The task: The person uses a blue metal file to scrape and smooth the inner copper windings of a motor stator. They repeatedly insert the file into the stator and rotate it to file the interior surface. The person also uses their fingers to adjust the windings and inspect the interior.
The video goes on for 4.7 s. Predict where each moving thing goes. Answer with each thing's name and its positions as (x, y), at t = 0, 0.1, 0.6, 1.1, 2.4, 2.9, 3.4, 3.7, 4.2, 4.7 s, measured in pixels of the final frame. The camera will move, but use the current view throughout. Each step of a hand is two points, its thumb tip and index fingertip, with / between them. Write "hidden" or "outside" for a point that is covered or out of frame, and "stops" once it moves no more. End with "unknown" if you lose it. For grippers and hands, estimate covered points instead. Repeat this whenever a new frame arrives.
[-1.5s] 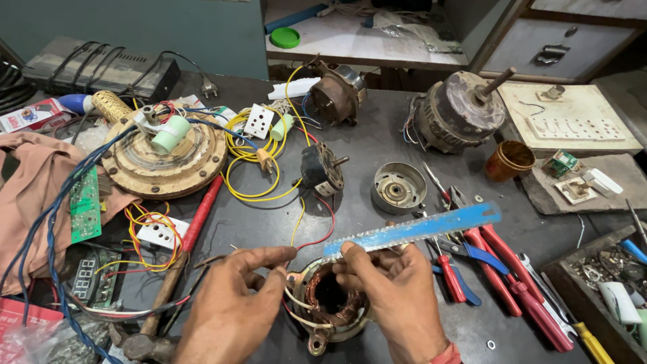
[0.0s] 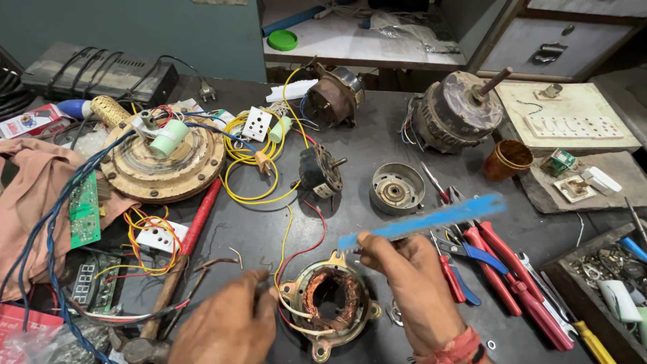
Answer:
blue hacksaw blade: (422, 222) (404, 228) (379, 215) (411, 195) (395, 198) (429, 233) (417, 232) stops
motor stator with copper windings: (330, 301) (329, 301) (330, 297) (331, 311) stops
left hand: (269, 293)/(256, 267) (275, 301)/(264, 285) (280, 287)/(272, 267) (314, 277)/(313, 268) (309, 283)/(323, 253) (286, 290)/(271, 270) (284, 287)/(267, 261) (286, 298)/(269, 267) (320, 305)/(292, 277) (325, 325)/(302, 288)
right hand: (368, 239)/(361, 241) (373, 242)/(358, 251) (376, 248)/(363, 242) (378, 236)/(380, 235) (360, 247)/(359, 240) (430, 275)/(440, 253) (360, 286)/(361, 282) (362, 276)/(353, 260) (348, 302)/(344, 262) (345, 312)/(339, 283)

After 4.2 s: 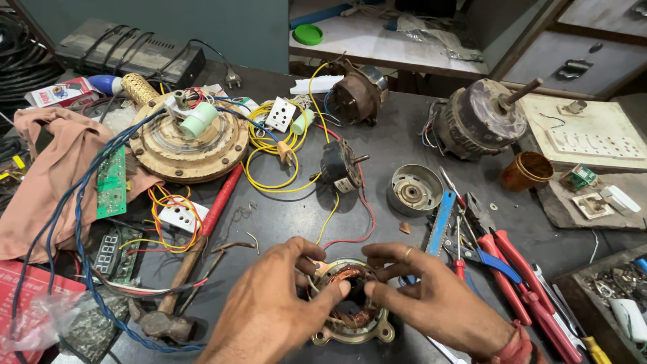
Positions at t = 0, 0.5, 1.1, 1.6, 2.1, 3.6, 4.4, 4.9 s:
left hand: (341, 288)/(314, 260) (346, 308)/(324, 271) (340, 300)/(325, 279) (341, 289)/(325, 269) (343, 289)/(326, 270) (346, 275)/(337, 263) (340, 264)/(335, 236) (346, 270)/(327, 238)
right hand: (368, 289)/(364, 251) (365, 298)/(360, 270) (366, 278)/(356, 267) (380, 263)/(374, 253) (392, 258)/(386, 244) (368, 273)/(362, 268) (364, 278)/(356, 262) (363, 275)/(360, 259)

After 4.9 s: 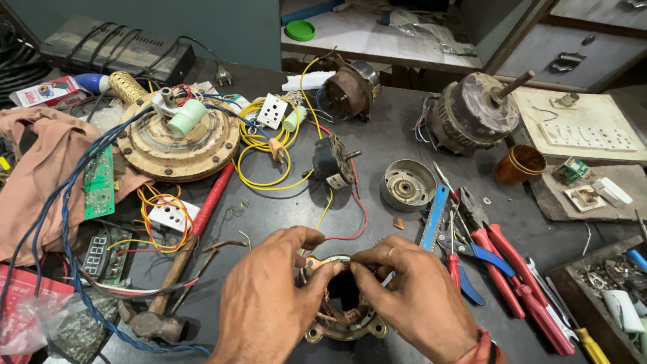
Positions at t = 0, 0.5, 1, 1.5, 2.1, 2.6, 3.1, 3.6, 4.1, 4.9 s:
blue hacksaw blade: (433, 222) (433, 222) (433, 222) (438, 228) (448, 184) (435, 197) (434, 200) (443, 204) (456, 206) (437, 202)
left hand: (337, 267)/(317, 235) (356, 261)/(348, 246) (356, 259)/(351, 247) (357, 259)/(352, 245) (329, 228)/(332, 259) (332, 222)/(328, 230) (319, 216)/(327, 221) (311, 213)/(317, 217) (301, 208)/(316, 220) (307, 212)/(312, 218)
right hand: (354, 272)/(351, 255) (366, 266)/(356, 255) (444, 246)/(450, 242) (421, 258)/(447, 262) (416, 212)/(425, 208) (383, 245)/(391, 225) (370, 248)/(383, 225) (372, 248)/(385, 223) (376, 243)/(384, 223) (366, 247)/(380, 221)

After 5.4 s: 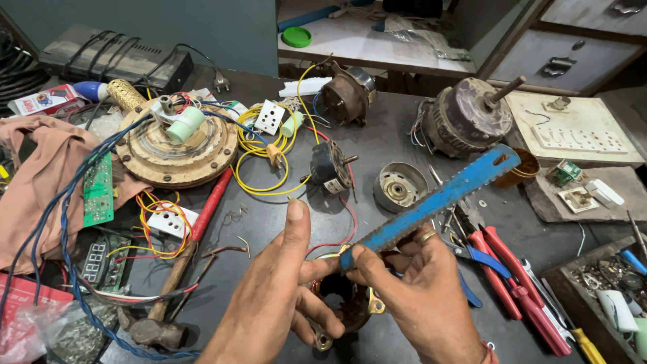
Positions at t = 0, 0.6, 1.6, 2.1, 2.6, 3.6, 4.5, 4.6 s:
blue hacksaw blade: (431, 207) (457, 193) (428, 209) (436, 211) (439, 199) (413, 211) (401, 233) (406, 223)
motor stator with copper windings: (337, 299) (336, 294) (336, 295) (329, 290) (334, 291) (333, 293) (334, 289) (335, 281)
left hand: (290, 210)/(305, 233) (273, 203)/(288, 231) (282, 207)/(301, 233) (280, 207)/(291, 232) (291, 223)/(310, 272) (300, 229)/(311, 272) (298, 245)/(276, 256) (301, 232)/(294, 240)
right hand: (362, 251)/(377, 227) (392, 239)/(403, 212) (354, 256)/(374, 230) (352, 261)/(369, 234) (384, 238)/(389, 223) (353, 257)/(365, 242) (375, 254)/(370, 248) (379, 250)/(375, 244)

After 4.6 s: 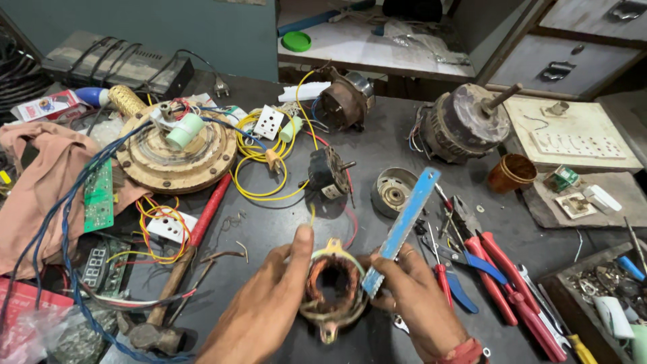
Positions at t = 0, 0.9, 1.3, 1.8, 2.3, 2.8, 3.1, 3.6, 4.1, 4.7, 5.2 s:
blue hacksaw blade: (402, 230) (447, 209) (445, 205) (427, 205) (421, 193) (412, 197) (415, 200) (417, 202) (438, 199) (425, 213) (424, 210)
motor stator with copper windings: (333, 287) (337, 275) stops
left hand: (298, 239)/(292, 247) (306, 226)/(332, 255) (313, 222)/(333, 250) (294, 224)/(325, 257) (298, 224)/(322, 256) (295, 220)/(326, 252) (293, 229)/(323, 258) (296, 219)/(328, 251) (279, 218)/(320, 253) (278, 219)/(321, 252) (288, 223)/(328, 255)
right hand: (376, 256)/(373, 250) (390, 235)/(383, 231) (385, 235)/(378, 222) (363, 243)/(357, 226) (365, 241)/(359, 227) (357, 245)/(350, 229) (358, 248)/(353, 231) (358, 250)/(350, 231) (374, 237)/(370, 229) (359, 249)/(355, 234) (359, 247)/(356, 233)

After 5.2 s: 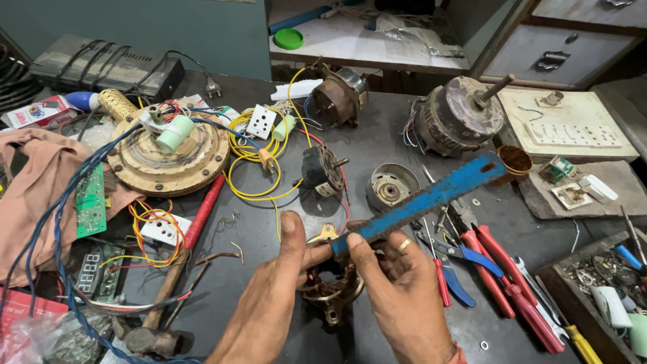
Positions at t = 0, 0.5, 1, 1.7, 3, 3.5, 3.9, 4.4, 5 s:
blue hacksaw blade: (419, 204) (422, 212) (424, 214) (463, 199) (420, 194) (425, 193) (434, 187) (403, 187) (425, 201)
left hand: (280, 221)/(323, 252) (264, 217)/(318, 248) (255, 217)/(320, 245) (242, 208)/(311, 253) (285, 236)/(267, 246) (289, 225)/(281, 229) (286, 229)/(323, 256) (286, 223)/(325, 241) (323, 257)/(344, 268)
right hand: (354, 244)/(351, 230) (355, 248)/(353, 237) (359, 251)/(354, 240) (401, 224)/(396, 220) (394, 234)/(389, 231) (398, 231)/(392, 227) (380, 226)/(373, 225) (354, 237)/(348, 224) (368, 233)/(365, 226)

